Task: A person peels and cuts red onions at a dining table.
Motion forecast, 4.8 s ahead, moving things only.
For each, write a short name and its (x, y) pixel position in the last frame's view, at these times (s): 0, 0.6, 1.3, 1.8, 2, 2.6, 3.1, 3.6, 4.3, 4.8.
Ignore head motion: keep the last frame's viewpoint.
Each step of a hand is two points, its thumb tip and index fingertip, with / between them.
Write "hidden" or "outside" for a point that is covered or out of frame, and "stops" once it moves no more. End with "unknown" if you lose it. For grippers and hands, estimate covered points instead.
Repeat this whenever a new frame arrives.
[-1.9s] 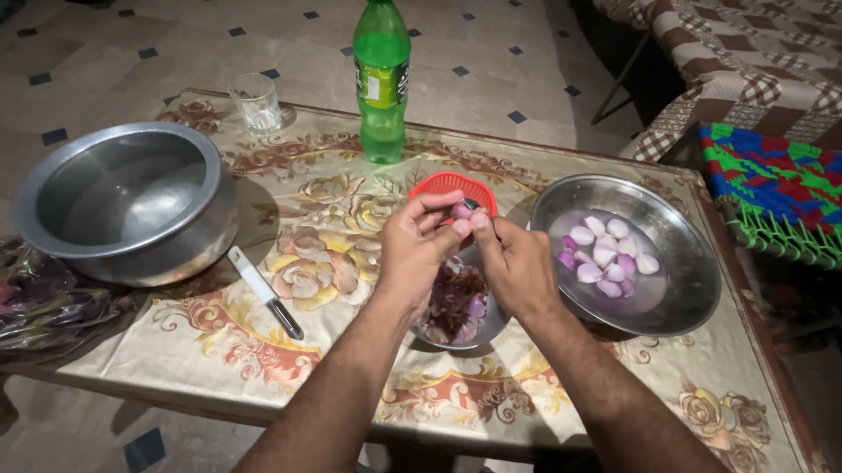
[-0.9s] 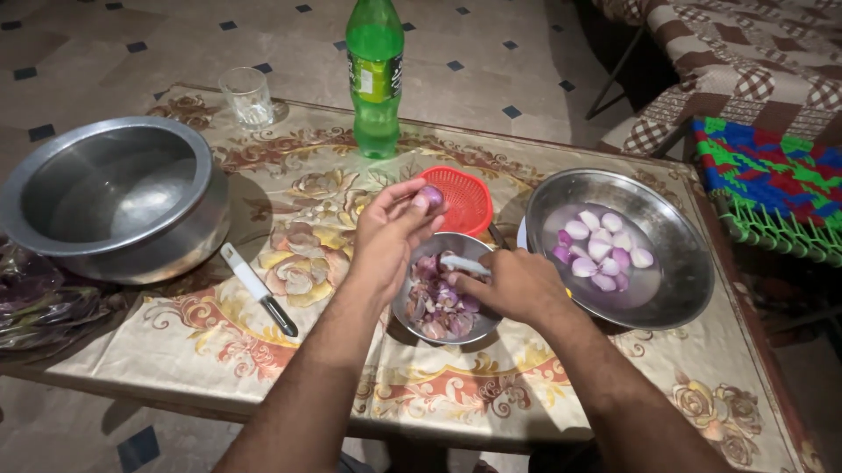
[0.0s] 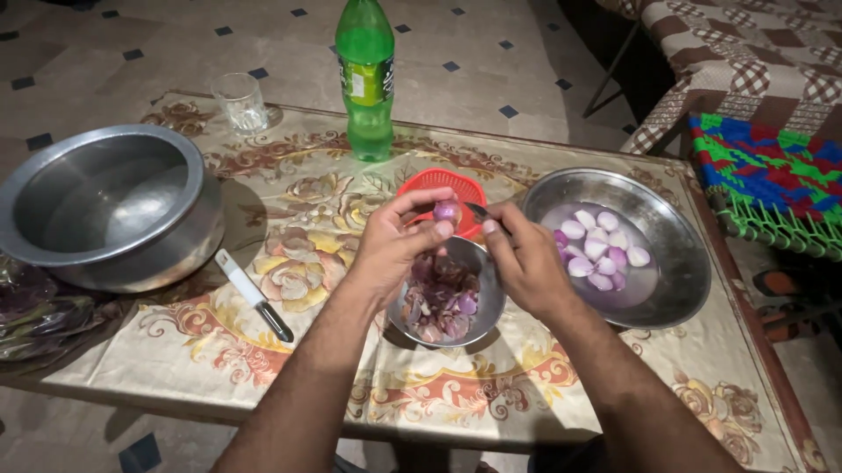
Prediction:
small red onion: (447, 213) (441, 218) (448, 210) (449, 212) (451, 211) (451, 215) (445, 220) (447, 220) (426, 207) (444, 229)
yellow-handled knife: (483, 214) (470, 220) (483, 233) (481, 232) (484, 229) (483, 229) (484, 229) (478, 225) (515, 268) (471, 233)
left hand: (449, 228)/(448, 194) (444, 229)/(444, 203) (445, 221)/(446, 191) (445, 228)/(450, 193) (447, 226)/(448, 193) (451, 230)/(452, 198) (453, 228)/(439, 206) (453, 232)/(450, 207) (408, 192)/(429, 188) (435, 214)/(452, 210)
right hand: (487, 225)/(487, 222) (457, 236)/(482, 229) (457, 229)/(478, 228) (458, 232)/(490, 249) (461, 228)/(493, 246) (463, 229)/(494, 246) (464, 226)/(495, 243) (464, 237)/(490, 239) (444, 274)/(459, 264) (450, 247)/(476, 244)

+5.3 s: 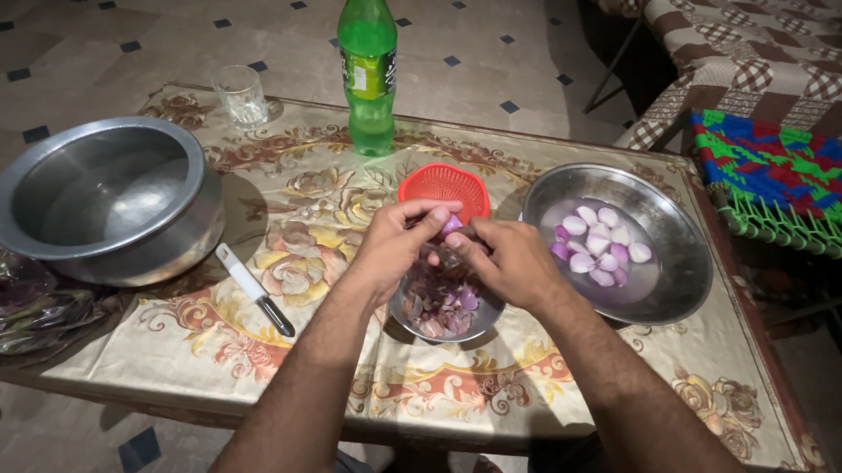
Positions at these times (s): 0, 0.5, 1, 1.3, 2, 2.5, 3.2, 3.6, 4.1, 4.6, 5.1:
small red onion: (450, 225) (448, 225) (431, 214) (443, 226) (446, 224) (442, 221) (446, 224) (446, 222) (448, 221) (450, 223) (430, 212)
yellow-handled knife: (474, 235) (513, 250) (519, 263) (472, 235) (473, 235) (510, 250) (511, 253) (473, 232) (472, 236) (513, 254) (519, 265)
left hand: (445, 212)/(459, 207) (440, 207)/(456, 211) (416, 196)/(438, 199) (434, 207)/(451, 213) (437, 207)/(455, 211) (431, 202)/(446, 213) (437, 204)/(448, 213) (437, 203)/(453, 209) (439, 203)/(453, 208) (440, 204)/(453, 211) (412, 194)/(435, 200)
right hand: (451, 243)/(475, 247) (447, 246)/(469, 253) (457, 264)/(474, 255) (450, 246)/(478, 240) (448, 242)/(476, 248) (444, 244)/(480, 252) (441, 248)/(460, 251) (448, 244)/(478, 242) (447, 243)/(465, 243) (447, 242)/(456, 245) (470, 265)/(470, 252)

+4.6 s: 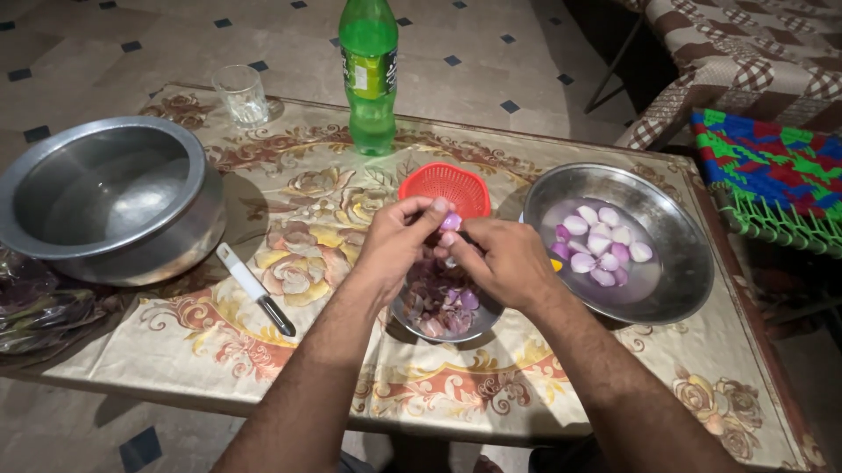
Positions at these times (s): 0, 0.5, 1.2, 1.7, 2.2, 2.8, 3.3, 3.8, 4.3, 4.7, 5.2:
small red onion: (450, 222) (430, 211) (447, 214) (449, 216) (452, 216) (453, 211) (450, 211) (437, 204) (448, 220) stops
yellow-handled knife: (513, 252) (519, 264) (475, 221) (476, 220) (479, 227) (480, 229) (480, 229) (509, 262) (475, 228) (511, 248) (474, 230)
left hand: (440, 203)/(453, 209) (412, 193)/(436, 198) (433, 204)/(455, 198) (434, 202)/(460, 200) (438, 202)/(463, 201) (440, 200)/(460, 194) (438, 201)/(455, 195) (424, 190)/(434, 192) (442, 202)/(458, 206) stops
right hand: (447, 241)/(456, 244) (470, 264)/(470, 251) (456, 235)/(480, 233) (452, 236)/(475, 230) (454, 237)/(477, 244) (458, 228)/(456, 240) (456, 227)/(485, 241) (437, 271)/(462, 271) (457, 233)/(478, 237) (448, 242)/(466, 246) (449, 241)/(475, 240)

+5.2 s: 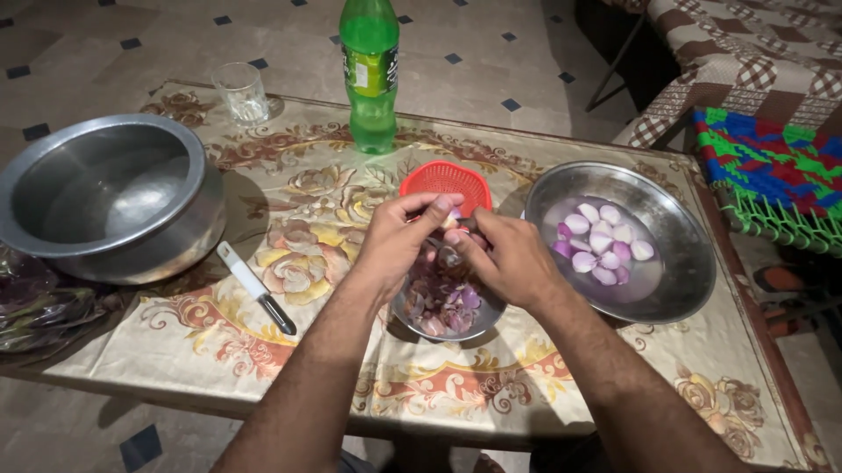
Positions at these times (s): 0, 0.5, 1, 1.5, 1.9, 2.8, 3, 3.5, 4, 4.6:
small red onion: (451, 217) (450, 217) (442, 214) (446, 216) (447, 216) (443, 222) (439, 219) (428, 210) (445, 228) (442, 225)
yellow-handled knife: (475, 227) (474, 225) (508, 247) (478, 239) (475, 235) (511, 247) (507, 247) (518, 266) (512, 250) (511, 254)
left hand: (446, 201)/(461, 201) (447, 201)/(459, 199) (434, 190)/(448, 204) (436, 193)/(453, 205) (435, 193)/(453, 204) (440, 197)/(441, 210) (432, 195)/(433, 206) (417, 189)/(431, 201) (441, 207)/(444, 221) (436, 203)/(438, 209)
right hand: (450, 238)/(476, 237) (451, 232)/(478, 236) (442, 246)/(472, 253) (448, 239)/(467, 235) (447, 239)/(472, 242) (444, 238)/(470, 249) (441, 248)/(463, 254) (454, 265)/(448, 246) (447, 242)/(475, 244) (438, 253)/(452, 254)

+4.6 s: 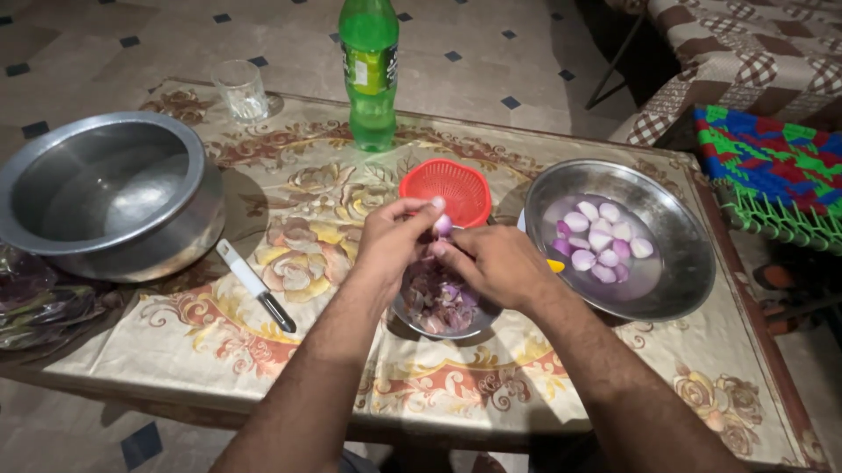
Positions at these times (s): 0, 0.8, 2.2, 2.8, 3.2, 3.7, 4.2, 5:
small red onion: (441, 225) (421, 206) (436, 226) (434, 229) (437, 229) (425, 221) (437, 234) (436, 234)
yellow-handled knife: (510, 254) (520, 266) (502, 251) (472, 238) (504, 252) (514, 269) (508, 253) (465, 237)
left hand: (435, 202)/(437, 209) (413, 183)/(420, 192) (435, 199)/(441, 217) (440, 200)/(436, 218) (440, 199)/(435, 222) (419, 191)/(431, 215) (440, 202)/(435, 229) (442, 203)/(431, 235)
right hand: (437, 252)/(451, 253) (444, 268)/(460, 270) (441, 245)/(460, 252) (441, 244)/(461, 237) (442, 250)/(459, 255) (448, 272)/(463, 265) (441, 252)/(453, 257) (440, 248)/(463, 251)

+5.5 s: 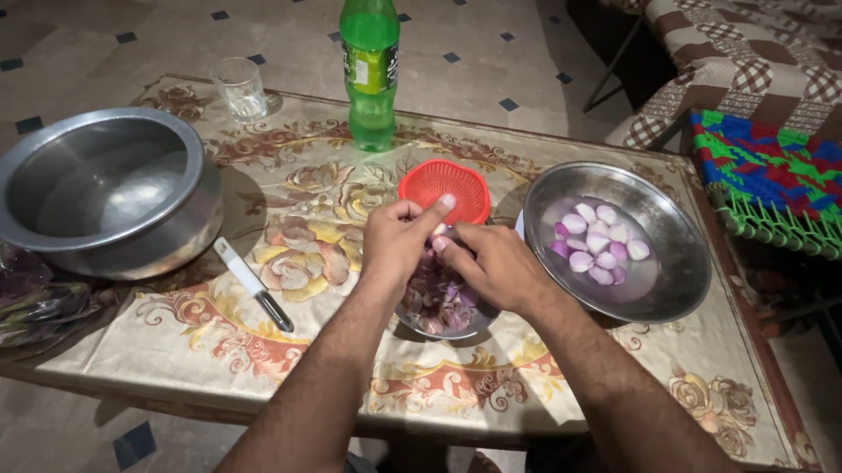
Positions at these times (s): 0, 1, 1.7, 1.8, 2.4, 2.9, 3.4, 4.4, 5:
small red onion: (438, 231) (438, 232) (436, 223) (438, 221) (541, 224) hidden hidden hidden hidden
yellow-handled knife: (467, 236) (474, 229) (483, 236) (490, 240) (610, 243) (692, 244) (705, 315) (596, 302) (554, 295)
small steel bowl of onion peels: (446, 282) (446, 282) (446, 282) (446, 282) (446, 282) (423, 281) (335, 210) (329, 178) (329, 178)
wide steel bowl of peeled onions: (617, 242) (617, 242) (617, 242) (617, 242) (617, 242) (606, 245) (617, 246) (477, 288) (445, 279)
left hand: (445, 203)/(432, 231) (439, 203)/(437, 220) (422, 203)/(443, 212) (426, 203)/(443, 212) (438, 225)/(426, 223) (369, 261)/(371, 251) (302, 231)/(294, 226) (373, 225)/(368, 235) (362, 229)/(361, 212)
right hand: (441, 248)/(460, 253) (452, 248)/(456, 227) (482, 259)/(472, 232) (480, 248)/(477, 229) (524, 240)/(537, 229) (652, 245)/(696, 248) (675, 270)/(707, 286) (546, 270)/(548, 267) (510, 266)/(511, 271)

